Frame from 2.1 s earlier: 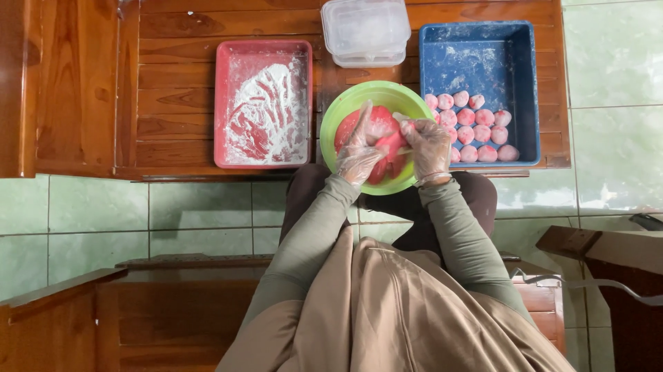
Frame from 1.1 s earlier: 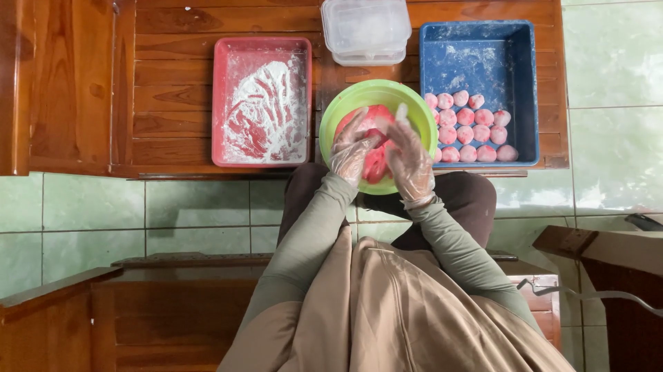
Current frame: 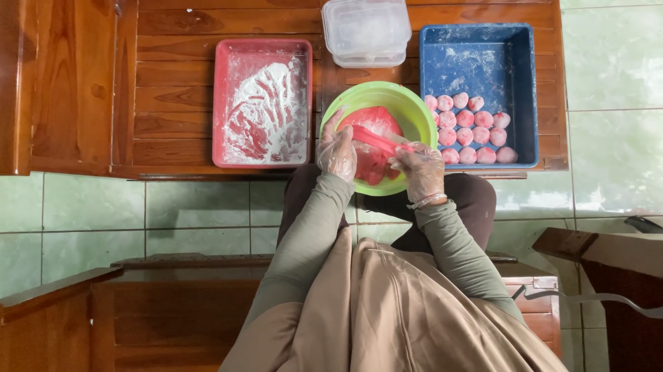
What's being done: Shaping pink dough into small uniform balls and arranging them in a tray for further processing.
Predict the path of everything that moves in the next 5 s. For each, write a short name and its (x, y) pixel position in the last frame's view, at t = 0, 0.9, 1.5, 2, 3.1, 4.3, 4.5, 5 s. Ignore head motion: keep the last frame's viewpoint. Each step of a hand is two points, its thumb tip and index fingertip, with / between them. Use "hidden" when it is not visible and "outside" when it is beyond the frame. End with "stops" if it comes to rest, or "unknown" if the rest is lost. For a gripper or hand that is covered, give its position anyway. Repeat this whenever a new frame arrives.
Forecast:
small piece of pink dough: (377, 142) (376, 140) (392, 142) (396, 147) (377, 144) (377, 138) (368, 138) (386, 142)
left hand: (347, 128)/(339, 113) (380, 140)/(360, 107) (392, 146)/(376, 107) (394, 166)/(394, 146) (380, 137)/(375, 135) (385, 144)/(380, 124) (377, 137)/(371, 122) (386, 143)/(384, 118)
right hand: (393, 148)/(404, 145) (385, 144)/(398, 130) (394, 130)/(398, 133) (408, 118)/(414, 120) (375, 142)/(384, 137) (398, 130)/(380, 135) (389, 137)/(385, 139) (379, 140)/(386, 142)

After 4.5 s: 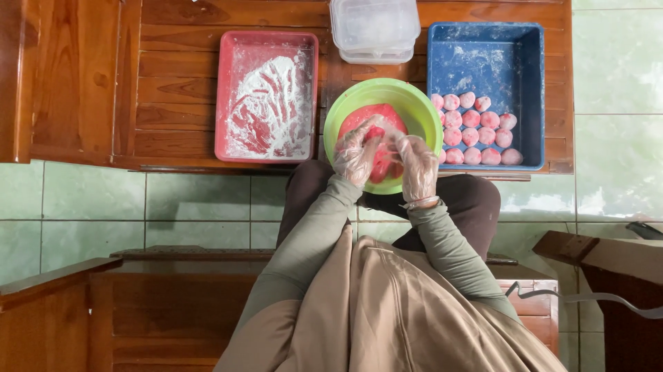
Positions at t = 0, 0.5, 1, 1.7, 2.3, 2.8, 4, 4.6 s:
small piece of pink dough: (375, 135) (393, 141) (400, 141) (378, 133) (380, 141) (379, 141) (394, 139) (404, 145)
left hand: (384, 135)/(378, 119) (393, 141)/(392, 116) (400, 153)/(392, 135) (387, 129)/(381, 123) (390, 140)/(382, 131) (367, 128)/(363, 130) (395, 148)/(394, 121) (396, 164)/(398, 137)
right hand: (397, 135)/(392, 138) (386, 138)/(393, 140) (412, 121)/(418, 123) (387, 149)/(386, 128) (377, 140)/(392, 138) (395, 141)/(406, 142) (389, 141)/(392, 138) (418, 116)/(420, 120)

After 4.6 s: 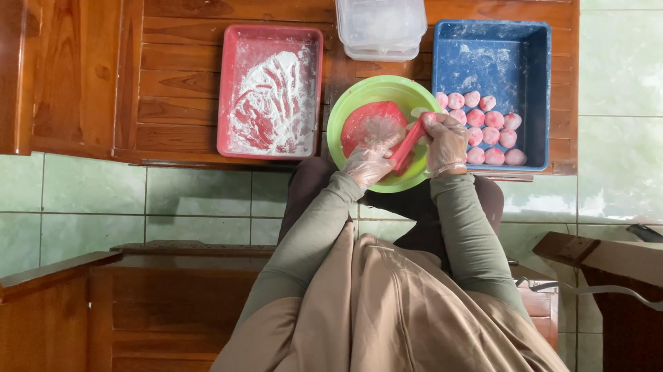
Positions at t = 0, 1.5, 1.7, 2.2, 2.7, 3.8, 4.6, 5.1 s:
small piece of pink dough: (407, 144) (385, 140) (387, 137) (398, 142) (391, 138) (388, 139) (383, 138) (395, 139)
left hand: (398, 162)/(401, 135) (376, 130)/(378, 131) (365, 123)/(372, 127) (404, 154)/(402, 125) (392, 145)/(390, 118) (386, 133)/(380, 117) (385, 131)/(381, 128) (384, 130)/(386, 122)
right hand: (422, 115)/(424, 118) (393, 142)/(402, 138) (404, 140)/(413, 139) (399, 135)/(403, 139) (389, 139)/(394, 131) (386, 148)/(391, 128) (392, 134)/(399, 137) (408, 134)/(418, 140)

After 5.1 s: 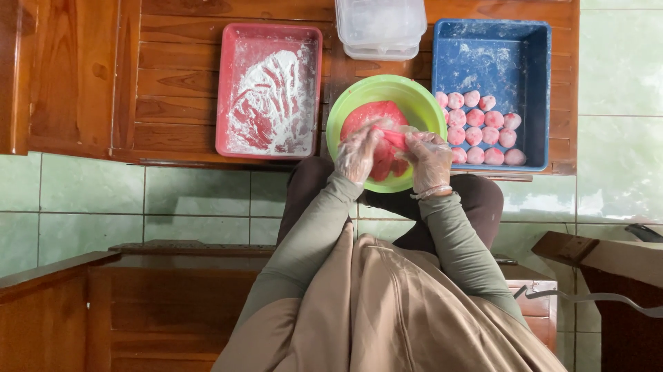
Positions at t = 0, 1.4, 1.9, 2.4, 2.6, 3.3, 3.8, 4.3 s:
small piece of pink dough: (394, 138) (388, 146) (390, 146) (404, 149) (405, 148) (400, 155) (395, 143) (389, 137)
left hand: (383, 130)/(384, 121) (379, 123)/(386, 112) (410, 147)/(397, 111) (401, 169)/(393, 106) (396, 172)/(387, 106) (399, 171)/(395, 106) (400, 139)/(380, 102) (381, 131)/(366, 99)
right hand: (407, 134)/(417, 140) (401, 139)/(399, 143) (383, 157)/(388, 145) (411, 127)/(411, 125) (420, 125)/(415, 125) (392, 139)/(396, 133) (432, 114)/(399, 121) (401, 133)/(405, 134)

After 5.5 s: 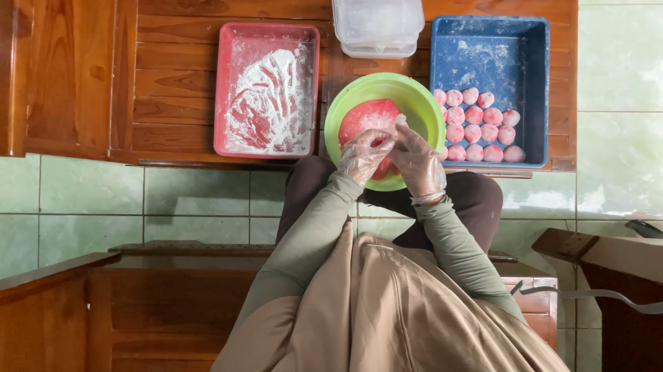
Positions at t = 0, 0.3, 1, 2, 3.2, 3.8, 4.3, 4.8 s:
small piece of pink dough: (381, 143) (387, 147) (394, 152) (394, 137) (391, 139) (387, 144) stops
left hand: (398, 140)/(392, 136) (393, 138)/(395, 135) (400, 146)/(403, 137) (393, 138)/(387, 123) (391, 136)/(391, 127) (386, 137)/(387, 129) (392, 151)/(393, 115) (364, 133)/(388, 114)
right hand: (387, 151)/(398, 128) (393, 142)/(397, 136) (395, 137)/(401, 139) (398, 141)/(402, 135) (387, 136)/(397, 135) (387, 144)/(394, 140) (374, 144)/(399, 116) (370, 157)/(398, 118)

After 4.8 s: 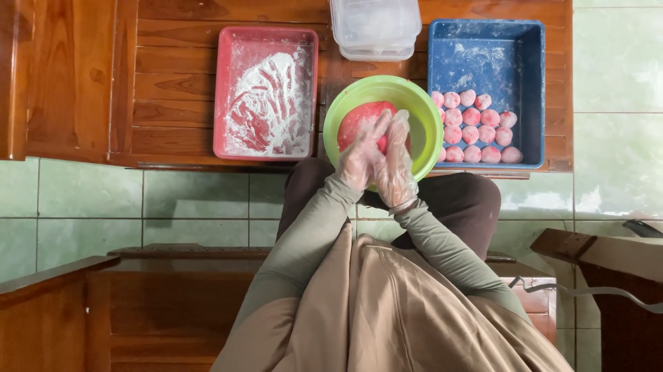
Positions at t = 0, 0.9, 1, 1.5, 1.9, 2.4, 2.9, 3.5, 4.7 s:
left hand: (362, 133)/(387, 114) (377, 100)/(381, 98) (374, 112)/(379, 101) (381, 129)/(402, 115) (379, 151)/(390, 108) (351, 125)/(381, 100) (370, 130)/(395, 111) (356, 133)/(374, 106) (357, 144)/(376, 105)
right hand: (369, 157)/(396, 118) (361, 168)/(368, 139) (377, 154)/(385, 120) (389, 134)/(406, 107) (366, 141)/(390, 118) (370, 130)/(399, 103) (348, 179)/(364, 127) (353, 173)/(364, 126) (360, 156)/(375, 118)

